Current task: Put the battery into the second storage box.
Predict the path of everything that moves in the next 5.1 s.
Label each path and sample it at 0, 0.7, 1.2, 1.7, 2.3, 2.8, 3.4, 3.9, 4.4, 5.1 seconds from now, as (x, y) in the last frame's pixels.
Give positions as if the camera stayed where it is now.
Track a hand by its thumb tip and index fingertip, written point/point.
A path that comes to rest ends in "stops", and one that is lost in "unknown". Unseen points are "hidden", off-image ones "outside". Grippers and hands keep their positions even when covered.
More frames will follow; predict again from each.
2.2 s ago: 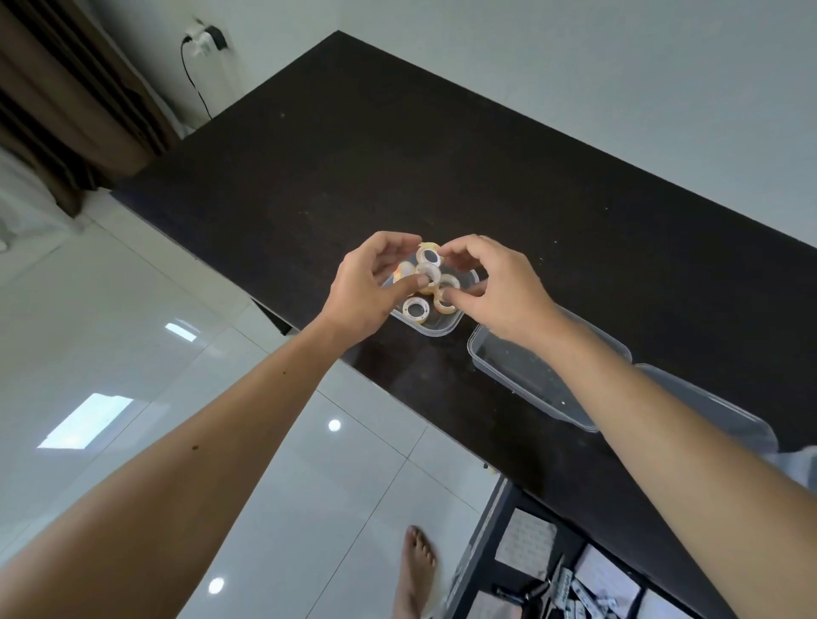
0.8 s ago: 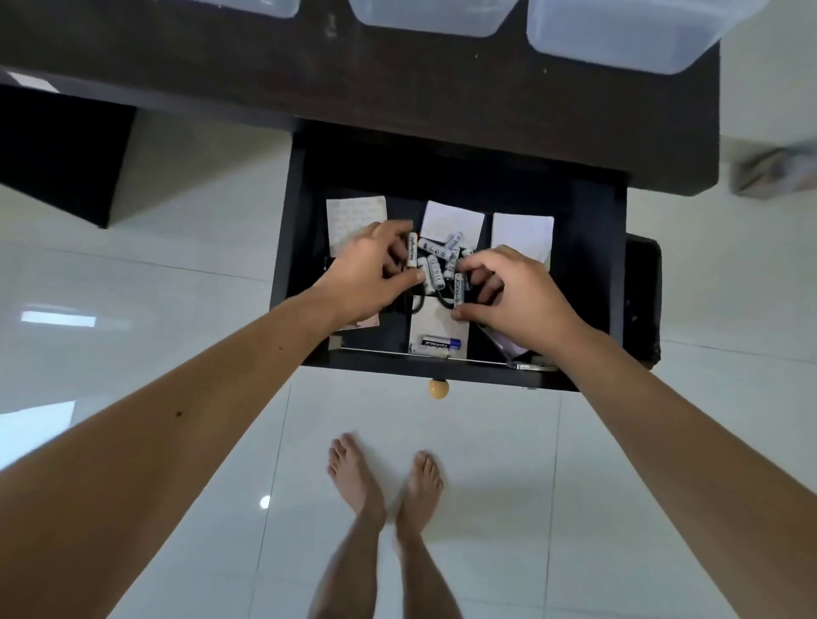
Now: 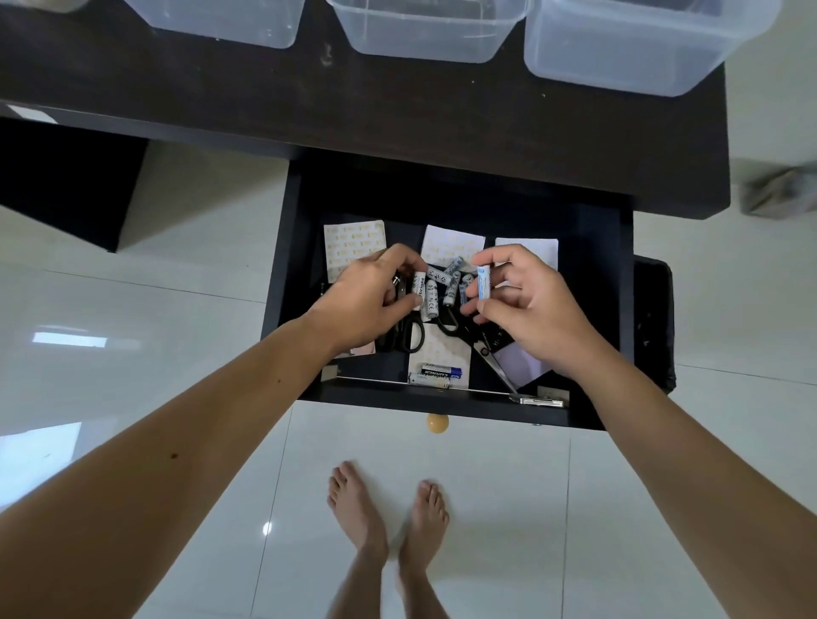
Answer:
bunch of small batteries: (419, 286) (409, 258) (422, 292) (421, 296) (416, 285) (407, 277) (402, 279) (413, 286) (431, 289) (401, 271)
bunch of white and blue batteries: (483, 281) (487, 292) (474, 312) (490, 281) (498, 292) (478, 303) (491, 290) (507, 296) (491, 292) (491, 285)
left hand: (416, 297)/(420, 268) (411, 262)/(419, 257) (442, 307)/(420, 295) (440, 310)/(429, 275) (433, 306)/(431, 292) (419, 277)/(431, 272) (437, 285)/(439, 265) (439, 294)/(432, 288) (441, 286)/(426, 273) (418, 275)/(429, 273)
right hand: (480, 305)/(473, 270) (464, 299)/(480, 279) (462, 315)/(471, 302) (476, 285)/(467, 262) (463, 302)/(467, 296) (459, 313)/(442, 305) (465, 295)/(461, 278) (474, 309)/(481, 305) (454, 298)/(471, 290) (456, 293)/(460, 274)

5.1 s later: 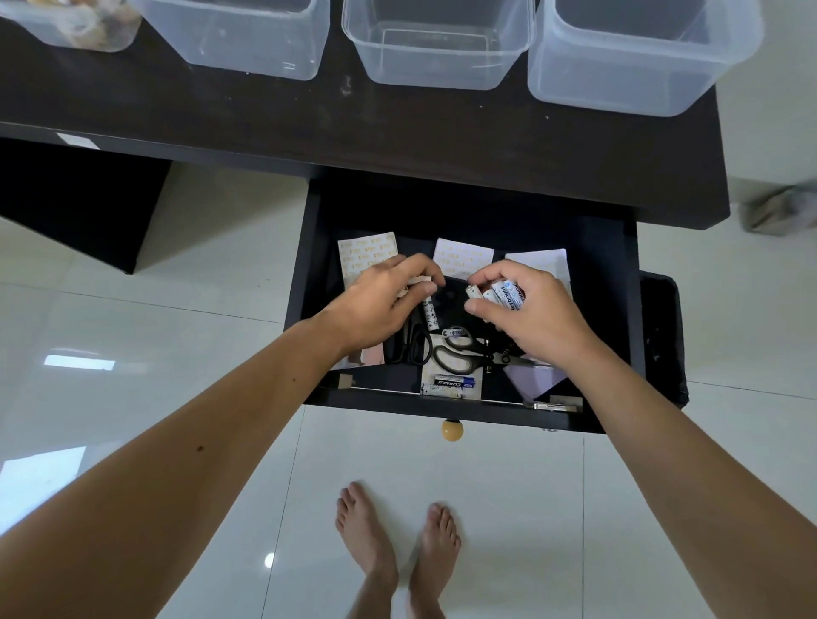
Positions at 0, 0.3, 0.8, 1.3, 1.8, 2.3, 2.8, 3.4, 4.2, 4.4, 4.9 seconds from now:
bunch of small batteries: (414, 283) (411, 284) (408, 297) (411, 313) (414, 285) (410, 283) (454, 311) (482, 308) (420, 294) (411, 317) (418, 334)
bunch of white and blue batteries: (502, 295) (507, 290) (499, 303) (502, 297) (500, 306) (477, 318) (597, 274) (601, 290) (532, 324) stops
left hand: (431, 287)/(440, 284) (442, 291)/(434, 290) (431, 310)/(436, 295) (431, 318)/(438, 302) (433, 286)/(426, 283) (433, 289)/(439, 281) (478, 334)/(474, 326) (504, 312)/(501, 302) (452, 304)/(452, 291) (446, 333)/(450, 320) (439, 355)/(443, 343)
right hand: (467, 303)/(471, 286) (481, 300)/(480, 287) (474, 308)/(464, 291) (462, 311)/(472, 302) (466, 325)/(478, 317) (445, 340)/(448, 326) (552, 279)/(561, 274) (551, 303)/(567, 293) (519, 355)/(507, 344) (513, 358)/(501, 347) (504, 341)/(505, 341)

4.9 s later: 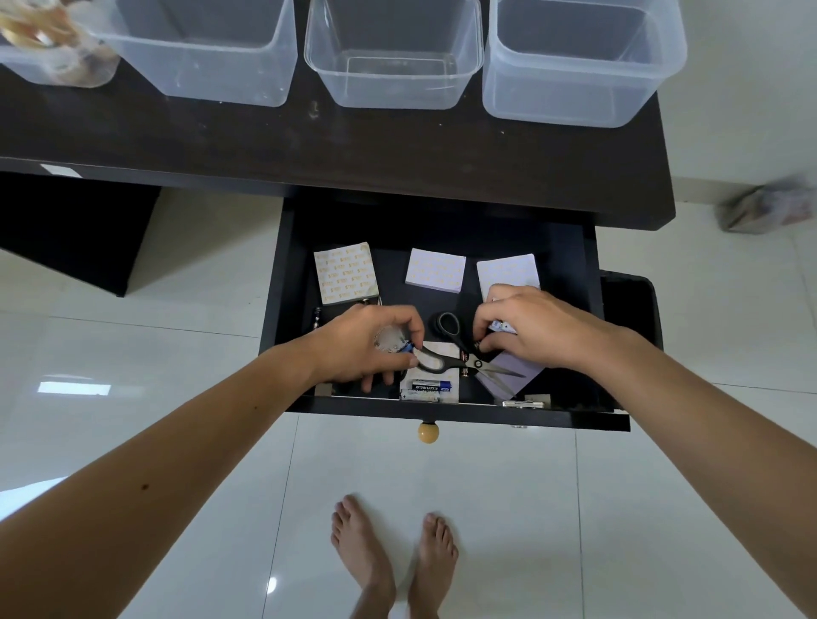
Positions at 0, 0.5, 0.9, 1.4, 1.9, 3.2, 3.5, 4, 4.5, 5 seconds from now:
bunch of small batteries: (393, 341) (404, 365) (402, 366) (361, 319) (357, 307) (359, 329) (356, 333) (352, 324) (309, 276) (288, 285)
bunch of white and blue batteries: (502, 327) (497, 332) (494, 336) (471, 349) (443, 369) (465, 329) (467, 324) (456, 317) (408, 298) (404, 293)
left hand: (415, 360)/(417, 348) (423, 393)/(430, 376) (421, 392)/(427, 378) (387, 335)/(388, 325) (382, 309)/(399, 293) (364, 342)/(361, 316) (363, 339)/(361, 322) (372, 326)/(367, 316) (335, 264)/(336, 245) (320, 278)/(329, 266)
right hand: (479, 345)/(479, 344) (470, 355)/(464, 344) (467, 367)/(467, 348) (444, 381)/(445, 373) (415, 397)/(409, 393) (431, 362)/(444, 346) (433, 354)/(444, 342) (419, 344)/(434, 340) (380, 317)/(365, 305) (377, 313)/(383, 304)

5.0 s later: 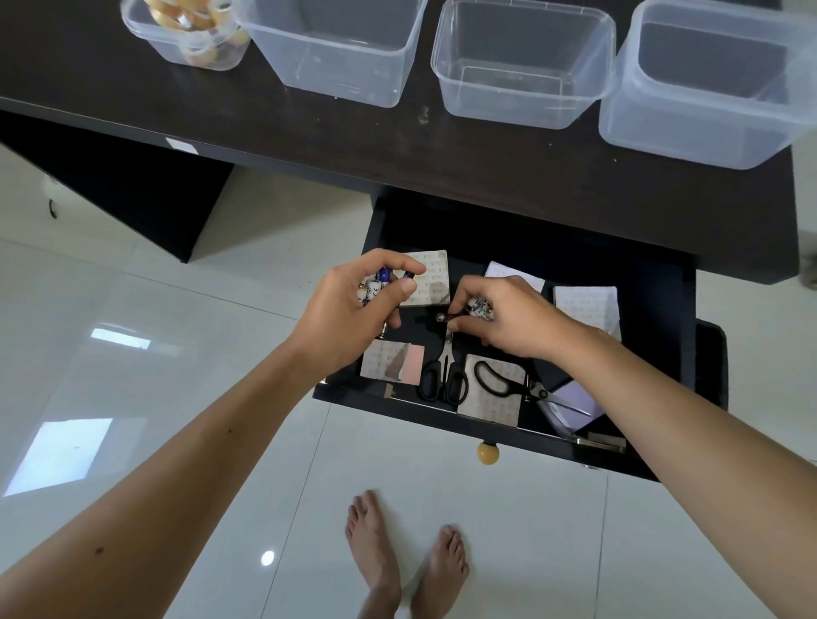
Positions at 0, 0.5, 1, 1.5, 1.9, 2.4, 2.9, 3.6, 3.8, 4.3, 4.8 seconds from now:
bunch of small batteries: (377, 285) (335, 297) (322, 306) (341, 305) (481, 351) (493, 374) (502, 360) (504, 350) (468, 326) (292, 148) outside
bunch of white and blue batteries: (479, 308) (463, 303) (425, 306) (447, 299) (579, 304) (608, 332) (599, 340) (597, 338) (582, 325) (464, 147) outside
scissors with black and grey handles: (530, 389) (530, 389) (530, 389) (530, 389) (530, 389) (540, 368) (547, 356) stops
left hand: (408, 282)/(420, 272) (365, 304)/(368, 303) (350, 309)/(360, 302) (376, 317)/(371, 313) (514, 384)/(510, 377) (513, 399)/(536, 382) (527, 380)/(541, 370) (526, 378)/(523, 364) (498, 351)/(492, 337) (332, 141)/(338, 140) outside
right hand: (449, 323)/(455, 315) (435, 326)/(429, 313) (397, 328)/(376, 310) (419, 319)/(420, 309) (551, 320)/(531, 290) (592, 351)/(577, 328) (576, 364)/(567, 340) (569, 361)/(564, 333) (553, 349)/(545, 317) (407, 171)/(396, 123) outside

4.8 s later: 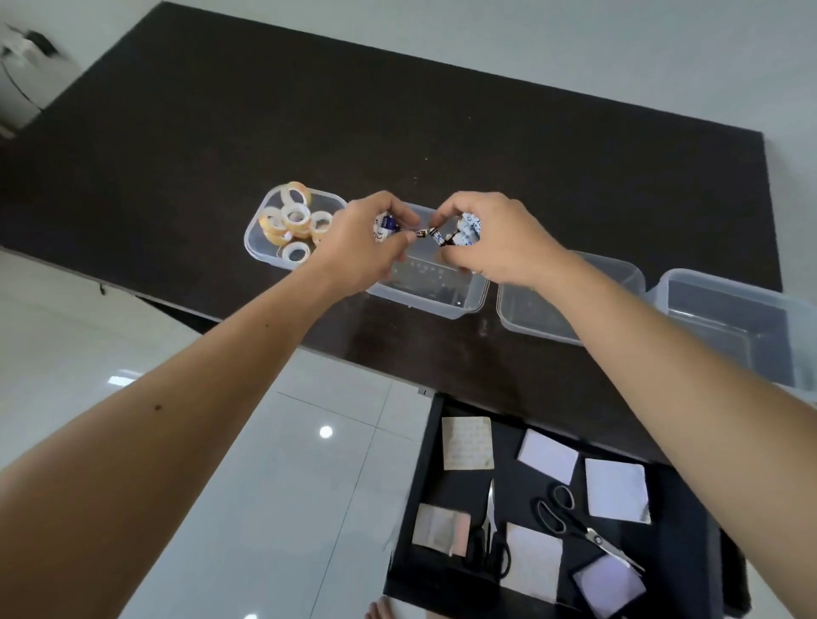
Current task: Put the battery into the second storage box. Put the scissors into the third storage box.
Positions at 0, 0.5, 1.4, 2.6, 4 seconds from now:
bunch of small batteries: (387, 226) (402, 270) stops
bunch of white and blue batteries: (463, 230) (452, 236) (439, 279) stops
black-handled scissors: (489, 532) (489, 532) (489, 532) (487, 536) (534, 431)
scissors with black and grey handles: (582, 528) (582, 528) (582, 528) (583, 527) (657, 406)
left hand: (412, 233)/(412, 224) (406, 248)/(409, 221) (509, 436)/(521, 405) (499, 548)/(513, 516) (537, 467)/(546, 401)
right hand: (444, 255)/(434, 229) (428, 253)/(417, 228) (559, 409)/(566, 383) (587, 547)/(588, 522) (664, 432)/(669, 406)

